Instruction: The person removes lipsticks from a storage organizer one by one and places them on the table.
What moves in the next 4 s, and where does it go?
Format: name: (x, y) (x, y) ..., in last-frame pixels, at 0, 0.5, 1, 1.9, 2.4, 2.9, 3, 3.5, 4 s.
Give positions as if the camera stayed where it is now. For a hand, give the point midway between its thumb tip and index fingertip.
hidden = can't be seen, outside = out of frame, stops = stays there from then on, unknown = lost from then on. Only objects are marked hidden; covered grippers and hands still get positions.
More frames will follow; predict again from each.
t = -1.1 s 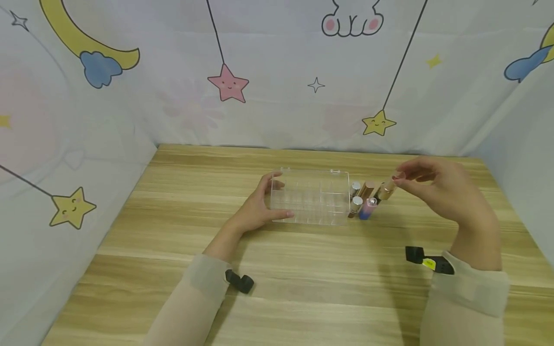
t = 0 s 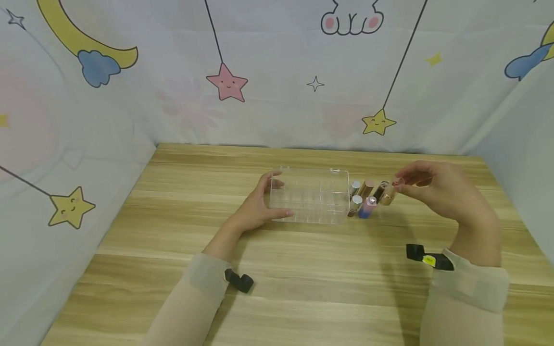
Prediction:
gold lipstick with reddish top: (390, 192) (389, 196) (388, 198) (383, 208) stops
right hand: (388, 184) (387, 188) (386, 193) (383, 203) (381, 204) (382, 204) (382, 203) (384, 197) (382, 183)

